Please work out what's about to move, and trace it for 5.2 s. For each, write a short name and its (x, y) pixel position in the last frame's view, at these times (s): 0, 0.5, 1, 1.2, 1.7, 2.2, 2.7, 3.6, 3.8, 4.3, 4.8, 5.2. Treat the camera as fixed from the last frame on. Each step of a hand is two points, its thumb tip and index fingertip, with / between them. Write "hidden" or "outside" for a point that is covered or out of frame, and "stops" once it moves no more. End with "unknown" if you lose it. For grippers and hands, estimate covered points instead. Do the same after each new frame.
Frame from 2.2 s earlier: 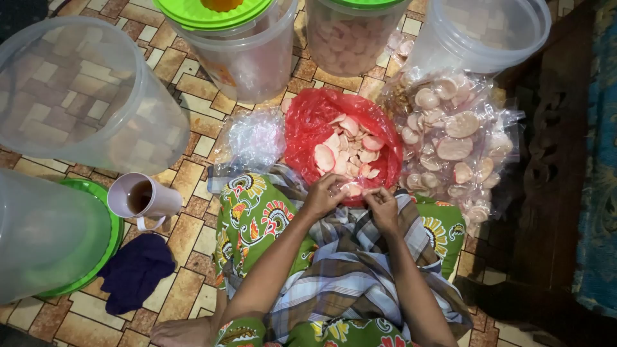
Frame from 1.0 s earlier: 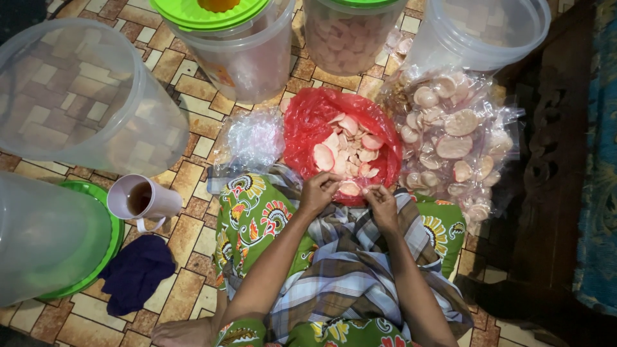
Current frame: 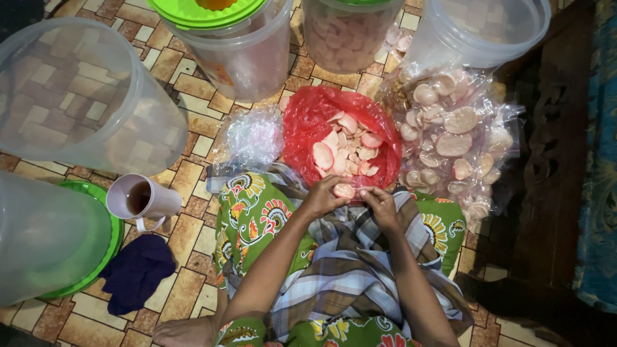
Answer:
small clear plastic bag: (349, 190) (322, 168) (320, 167) (321, 167) (332, 176) (344, 188) (345, 189) (346, 191) (346, 193) stops
small oval pink cracker: (343, 191) (319, 168) (318, 167) (319, 167) (330, 175) (339, 187) (341, 189) (340, 191) (340, 193) (339, 195) stops
small round pale cracker: hidden hidden hidden hidden (366, 179) (363, 186) (362, 188) (355, 188) (355, 189) (354, 191) (352, 193) (353, 198)
left hand: (349, 204)/(350, 182) (328, 177)/(320, 157) (327, 174)/(318, 156) (328, 176)/(320, 157) (336, 184)/(334, 164) (342, 199)/(348, 180) (344, 201)/(349, 182) (348, 201)/(350, 184) (351, 204)/(353, 186) (349, 205)/(351, 187) (351, 204)/(351, 182) (351, 203)/(346, 176)
right hand: (362, 191)/(361, 185) (368, 185)/(368, 179) (377, 175)/(372, 164) (374, 173)/(371, 169) (369, 181)/(375, 176) (367, 187)/(370, 182) (366, 188)/(369, 181) (360, 193)/(363, 183) (358, 194)/(362, 185) (360, 192)/(363, 186) (364, 190)/(367, 187) (365, 190)/(368, 187)

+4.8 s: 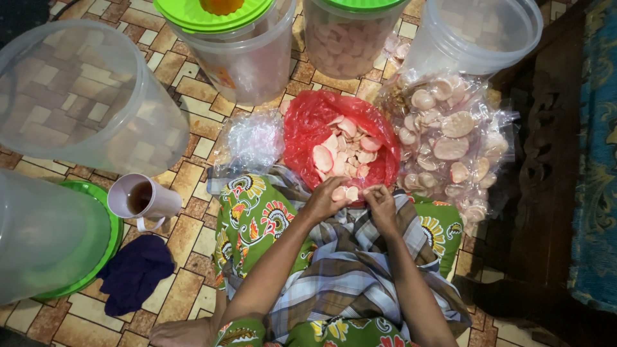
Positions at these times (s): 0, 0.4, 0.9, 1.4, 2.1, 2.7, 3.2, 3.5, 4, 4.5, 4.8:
small clear plastic bag: (346, 194) (347, 197) (347, 207) (345, 213) (345, 213) (346, 212) (346, 214) (346, 213) stops
small oval pink cracker: (338, 194) (341, 198) (342, 217) (341, 224) (342, 224) (343, 223) (343, 225) (343, 224) (342, 221) stops
small round pale cracker: (352, 194) (353, 198) (351, 208) (348, 215) (347, 214) (348, 212) (349, 214) (349, 213) (347, 211) stops
left hand: (351, 204)/(352, 181) (351, 202)/(346, 176) (348, 200)/(350, 184) (345, 197)/(344, 180) (341, 196)/(344, 180) (344, 199)/(348, 183) (346, 204)/(352, 185) (344, 202)/(351, 184) (342, 199)/(348, 180) (338, 196)/(343, 178) (336, 193)/(340, 175)
right hand: (364, 190)/(367, 187) (365, 191)/(367, 188) (359, 195)/(360, 191) (352, 200)/(353, 195) (348, 203)/(354, 189) (349, 199)/(349, 196) (348, 202)/(346, 198) (351, 201)/(350, 197) stops

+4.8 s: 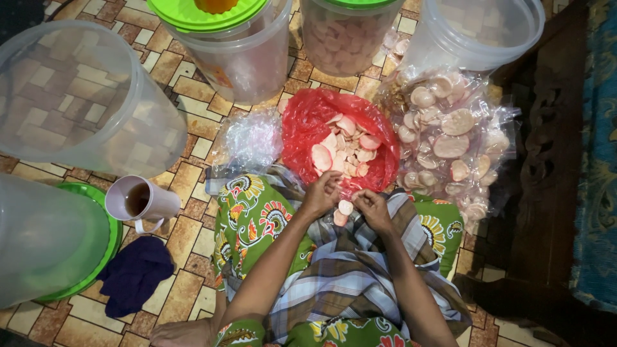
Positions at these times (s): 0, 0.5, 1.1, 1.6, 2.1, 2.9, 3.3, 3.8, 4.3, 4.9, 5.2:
small clear plastic bag: (343, 207) (343, 208) (350, 199) (354, 193) (354, 191) (368, 185) (444, 178) (449, 180) hidden hidden hidden
small oval pink cracker: (340, 218) (339, 220) (346, 207) (351, 198) (348, 194) (363, 186) (433, 181) hidden hidden hidden hidden
small round pale cracker: (345, 207) (345, 208) (353, 199) (361, 190) (360, 189) (377, 182) (448, 175) hidden hidden hidden hidden
left hand: (335, 191)/(339, 173) (336, 195)/(341, 176) (344, 198)/(343, 176) (342, 196)/(343, 187) (338, 191)/(341, 181) (328, 180)/(331, 175) (330, 181)/(333, 176) (324, 176)/(326, 170) (312, 169)/(313, 160) (269, 156)/(266, 148) (245, 154)/(241, 147)
right hand: (353, 197)/(352, 194) (352, 199)/(351, 196) (363, 190)/(362, 187) (374, 185)/(374, 183) (373, 186)/(372, 182) (391, 184)/(392, 182) (465, 173)/(468, 172) (459, 186)/(495, 173) (421, 224)/(455, 211) (405, 247)/(450, 225) (415, 225)/(457, 203)

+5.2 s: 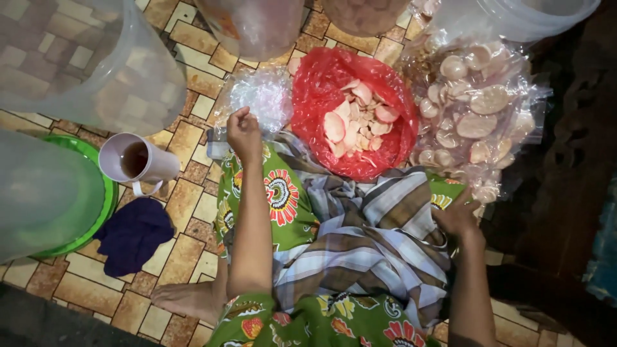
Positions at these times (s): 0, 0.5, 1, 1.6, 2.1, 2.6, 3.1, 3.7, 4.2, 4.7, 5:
small clear plastic bag: hidden hidden (261, 110) (271, 138) (347, 161) (339, 163) (343, 167) (357, 169) (353, 170) (351, 170) (356, 170)
left hand: (254, 119)/(250, 110) (282, 132)/(273, 122) (261, 118)/(260, 118) (250, 128)/(250, 129) (337, 150)/(335, 145) (318, 136)/(315, 133) (302, 140)/(289, 131) (344, 167)/(339, 149) (335, 158)/(336, 156) (332, 158)/(327, 144) (364, 180)/(360, 174)
right hand: (427, 206)/(473, 186) (431, 221)/(465, 203) (421, 236)/(446, 232) (392, 210)/(394, 195) (368, 182)/(366, 175) (367, 181)/(367, 177) (373, 179)/(373, 172) (374, 178)/(373, 175) (375, 176)/(375, 171) (367, 180)/(368, 176) (365, 179)/(367, 177)

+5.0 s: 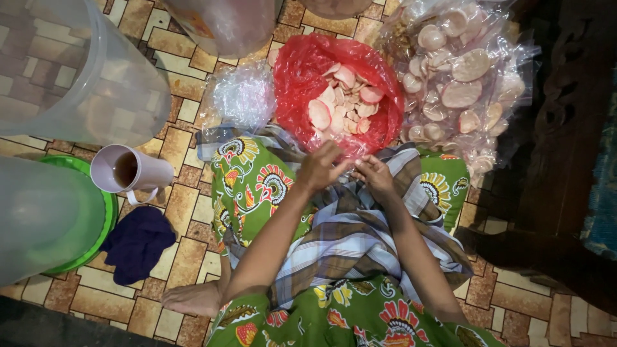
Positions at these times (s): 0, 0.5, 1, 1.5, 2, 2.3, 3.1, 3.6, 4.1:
left hand: (352, 160)/(347, 155) (352, 172)/(351, 165) (348, 164)/(345, 163) (339, 148)/(331, 136) (326, 144)/(325, 129) (324, 143)/(323, 127) (338, 151)/(337, 131) (339, 163)/(341, 151) (341, 168)/(342, 152)
right hand: (357, 161)/(358, 158) (354, 163)/(356, 161) (358, 160)/(362, 160) (373, 160)/(375, 146) (361, 161)/(370, 157) (355, 163)/(358, 154) (356, 164)/(356, 154) (349, 171)/(348, 160) (350, 171)/(345, 162)

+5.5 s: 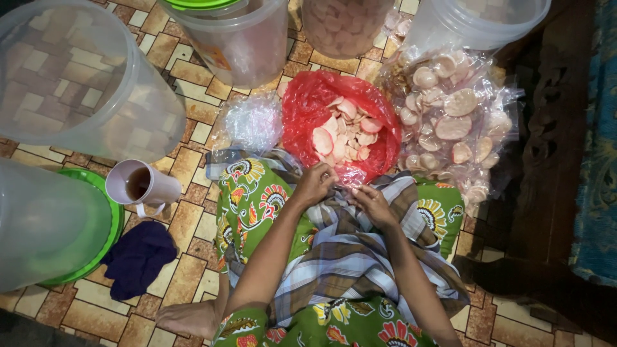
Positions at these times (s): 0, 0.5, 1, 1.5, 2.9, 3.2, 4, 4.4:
small clear plastic bag: (347, 178) (344, 176) (345, 177) (304, 144) (324, 154) (334, 161) (342, 170) (343, 169)
large pink-edged oval cracker: (322, 141) (322, 141) (322, 141) (322, 141) (358, 171) stops
left hand: (336, 181)/(335, 179) (332, 178)/(331, 175) (332, 179)/(331, 176) (295, 150)/(293, 150) (319, 160)/(317, 158) (326, 166)/(324, 163) (334, 174)/(334, 168) (335, 170)/(311, 135)
right hand: (351, 192)/(350, 187) (346, 196)/(346, 184) (348, 193)/(348, 187) (352, 186)/(351, 179) (365, 182)/(367, 174) (363, 182)/(366, 174) (362, 183)/(365, 175) (365, 181)/(372, 170)

